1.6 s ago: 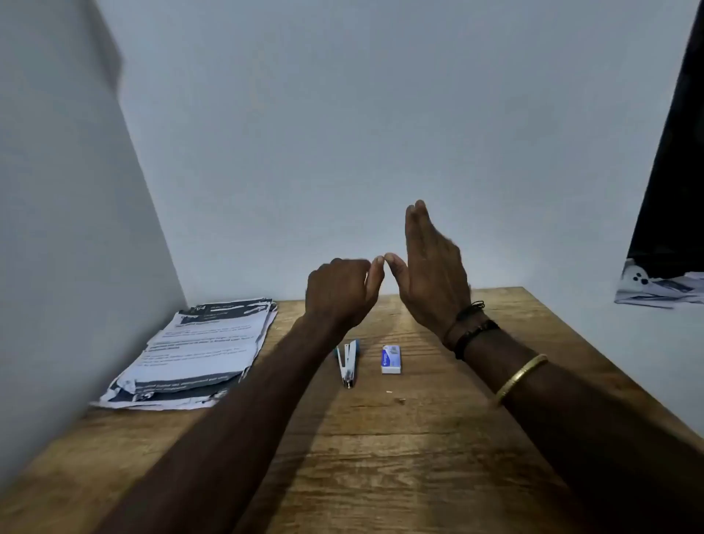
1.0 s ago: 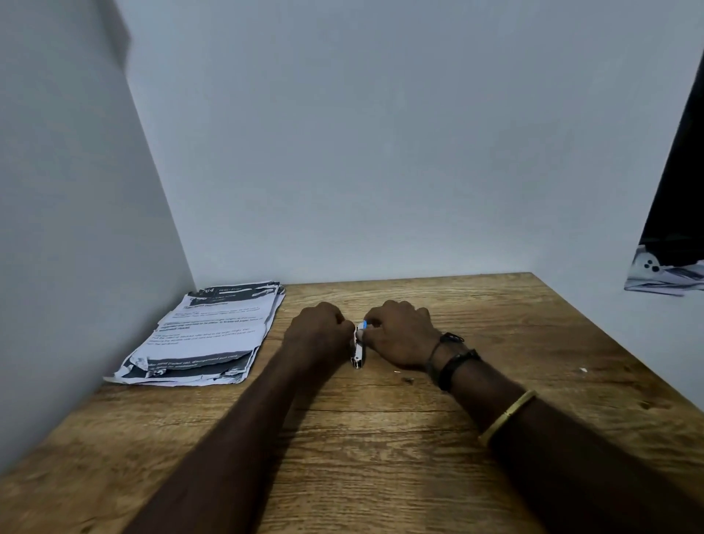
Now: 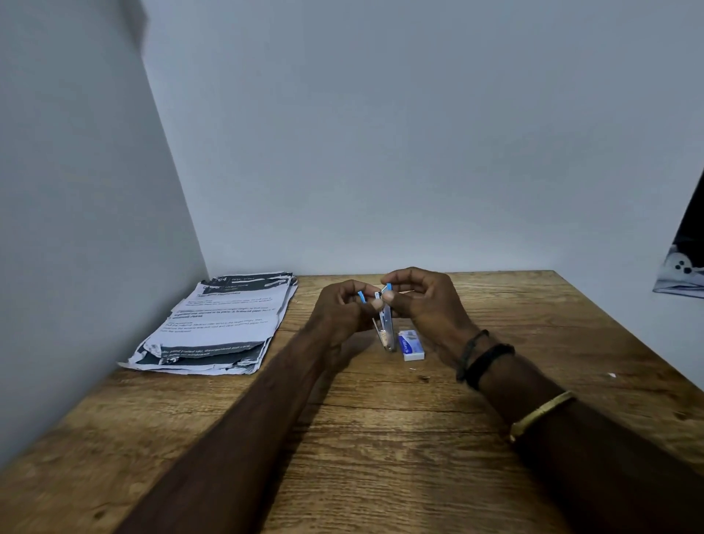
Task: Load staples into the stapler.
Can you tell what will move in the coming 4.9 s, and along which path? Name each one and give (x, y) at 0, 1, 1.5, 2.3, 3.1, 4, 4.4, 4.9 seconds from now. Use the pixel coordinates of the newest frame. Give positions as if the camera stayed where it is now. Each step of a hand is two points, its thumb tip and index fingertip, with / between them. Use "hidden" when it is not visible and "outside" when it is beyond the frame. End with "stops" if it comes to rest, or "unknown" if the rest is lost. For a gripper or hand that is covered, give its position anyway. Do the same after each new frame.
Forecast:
silver stapler with blue tips: (383, 319) (336, 313) (360, 329) (369, 331) (381, 308) (372, 312) (373, 312) (373, 324)
short strip of staples: hidden hidden hidden hidden hidden (393, 304) (392, 306) (382, 352)
left hand: (379, 308)/(381, 298) (325, 289)/(335, 280) (379, 302)/(391, 312) (378, 301)/(388, 306) (380, 319)/(377, 313) (386, 317)/(381, 315) (390, 317)/(383, 313) (373, 332)/(366, 326)
right hand: (383, 296)/(383, 284) (362, 365)/(371, 347) (394, 293)/(396, 291) (404, 303)/(405, 302) (417, 301)/(402, 295) (414, 308)/(403, 306) (397, 299)/(400, 305) (383, 344)/(387, 345)

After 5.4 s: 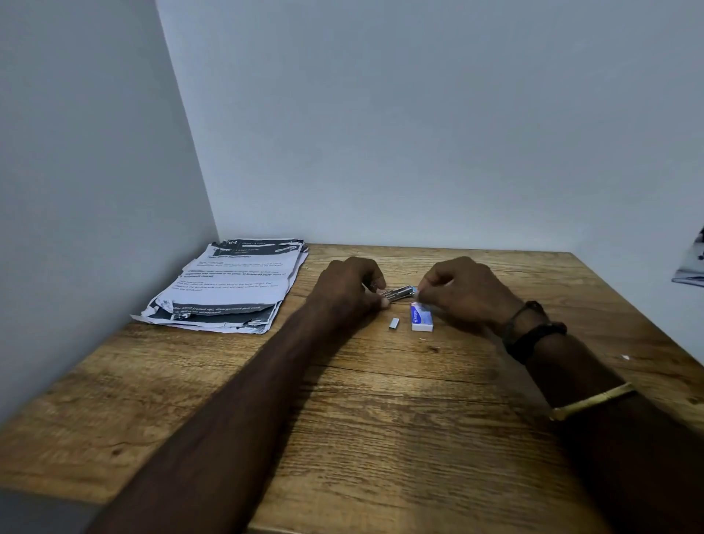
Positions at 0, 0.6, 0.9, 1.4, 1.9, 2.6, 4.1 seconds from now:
small blue and white staple box: (421, 317) (414, 279) (408, 269) (395, 260) (387, 259) (388, 264) (388, 270)
left hand: (387, 303)/(380, 290) (391, 260)/(387, 263) (399, 262)/(386, 266) (395, 259)/(379, 257) (380, 256)/(371, 259) (380, 263)/(371, 272) (383, 268)/(380, 274)
right hand: (416, 294)/(421, 296) (423, 275)/(425, 267) (413, 266)/(418, 264) (408, 258)/(408, 256) (415, 264)/(409, 262) (411, 267)/(411, 268) (416, 266)/(415, 270)

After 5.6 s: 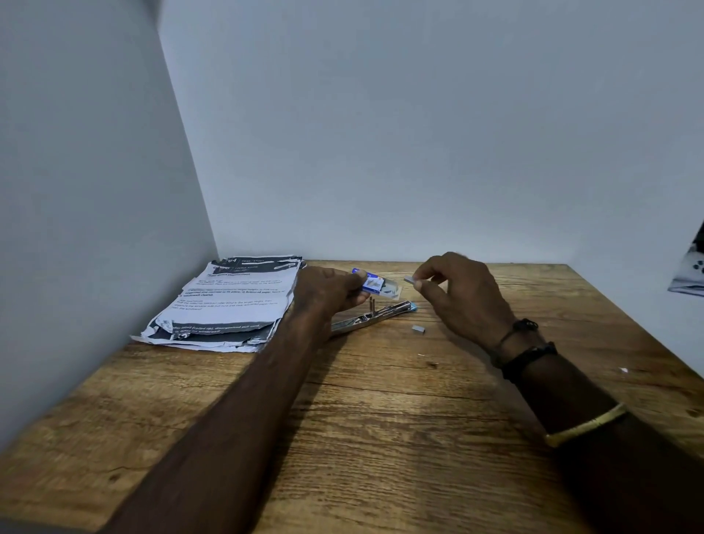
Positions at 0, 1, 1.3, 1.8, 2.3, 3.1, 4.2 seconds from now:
silver stapler with blue tips: (373, 317) (373, 317) (373, 317) (373, 317) (373, 317) (393, 310) (391, 302)
small blue and white staple box: (373, 283) (388, 289) (382, 281) (388, 284) (396, 287) (395, 337) (395, 337)
short strip of staples: (418, 329) (418, 329) (418, 329) (418, 329) (418, 329) (418, 326) (406, 303)
left hand: (366, 279)/(361, 288) (384, 284)/(376, 297) (375, 276)/(368, 284) (379, 274)/(379, 277) (389, 282)/(391, 287) (378, 319)/(375, 314) (392, 306)/(398, 292)
right hand: (418, 281)/(417, 281) (404, 293)/(403, 289) (423, 292)/(408, 273) (405, 291)/(405, 285) (401, 298)/(410, 292) (425, 318)/(414, 324) (409, 296)/(403, 285)

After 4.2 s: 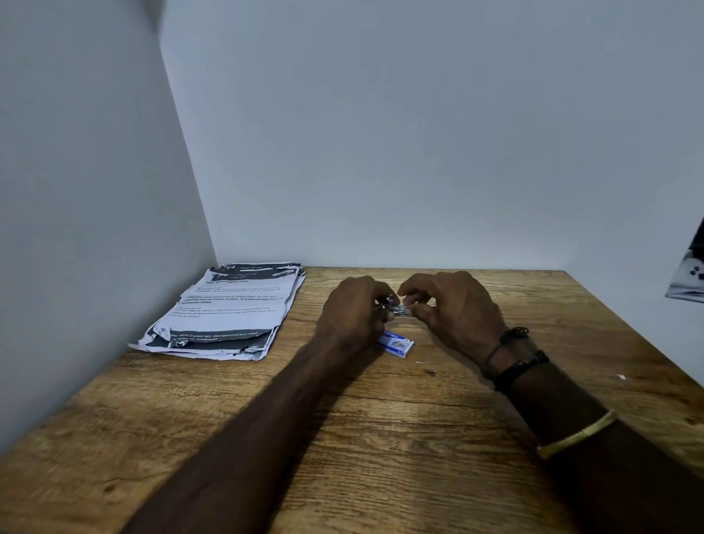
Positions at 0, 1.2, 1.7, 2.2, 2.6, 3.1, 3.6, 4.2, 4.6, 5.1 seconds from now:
silver stapler with blue tips: (389, 309) (396, 302) (399, 300) (400, 301) (399, 300) (379, 310) (397, 292) (400, 292) (397, 321) (401, 324)
left hand: (390, 313)/(396, 299) (386, 303)/(389, 297) (392, 299)/(386, 289) (392, 299)/(399, 294) (379, 301)/(389, 282) (377, 303)/(386, 291) (404, 274)/(403, 298) (401, 279)/(399, 299) (389, 297)/(383, 308) (342, 284)/(346, 290)
right hand: (407, 304)/(401, 292) (418, 299)/(415, 296) (419, 297)/(416, 294) (417, 298)/(417, 296) (414, 300)/(413, 286) (384, 342)/(378, 302) (396, 304)/(411, 267) (399, 303)/(413, 266) (405, 332)/(405, 302) (348, 290)/(344, 289)

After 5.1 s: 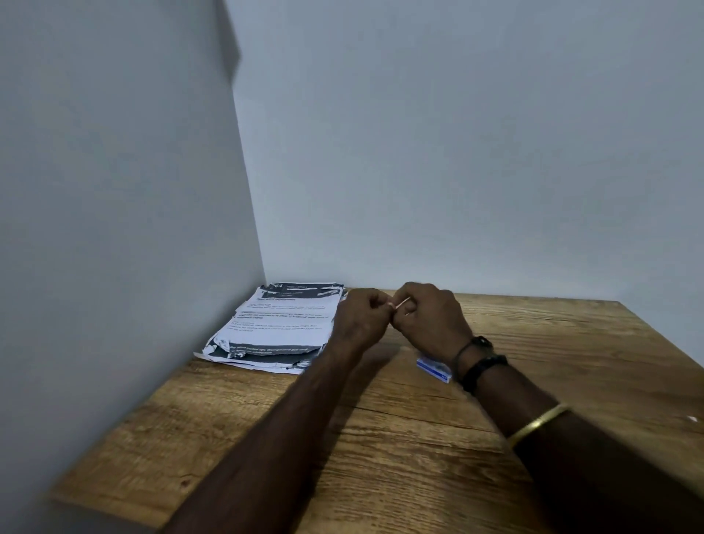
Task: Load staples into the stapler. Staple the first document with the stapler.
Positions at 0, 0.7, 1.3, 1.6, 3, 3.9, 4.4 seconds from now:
printed paper document: (279, 323) (279, 323) (273, 312) (275, 295) (455, 315) (453, 264) (440, 314)
left hand: (390, 307)/(393, 312) (310, 302)/(313, 305) (294, 291)/(302, 287) (293, 284)/(301, 280) (401, 311)/(405, 302) (387, 262)/(393, 274) (407, 327)/(403, 300)
right hand: (396, 312)/(392, 311) (318, 309)/(334, 301) (317, 302)/(318, 306) (321, 295)/(324, 294) (498, 316)/(517, 297) (512, 271)/(507, 268) (464, 364)/(474, 360)

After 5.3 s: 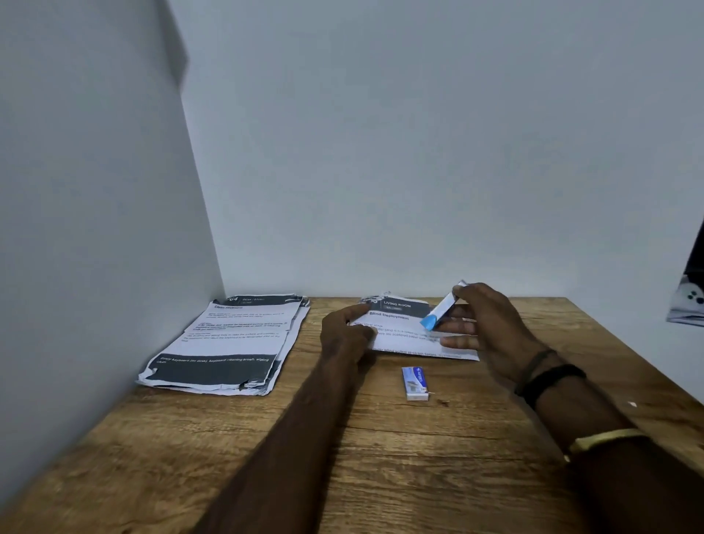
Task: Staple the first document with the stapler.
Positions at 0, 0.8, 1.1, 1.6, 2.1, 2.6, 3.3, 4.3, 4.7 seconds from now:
silver stapler with blue tips: (443, 307) (406, 283) (404, 288) (408, 288) (411, 285) (417, 277) (399, 359) (389, 358) (389, 358)
printed paper document: (409, 326) (414, 341) (416, 343) (420, 349) (420, 344) (421, 344) (387, 303) (483, 288) (518, 308)
left hand: (372, 335)/(369, 305) (374, 332)/(381, 313) (375, 328)/(386, 314) (380, 325)/(390, 312) (379, 324)/(388, 312) (377, 327)/(382, 314) (360, 321)/(345, 298) (463, 316)/(436, 294) (506, 320)/(480, 301)
right hand: (453, 287)/(450, 297) (401, 283)/(402, 267) (397, 288)/(398, 274) (400, 287)/(402, 276) (404, 284)/(408, 270) (412, 275)/(416, 266) (396, 365)/(396, 348) (499, 305)/(500, 299) (539, 319)/(541, 316)

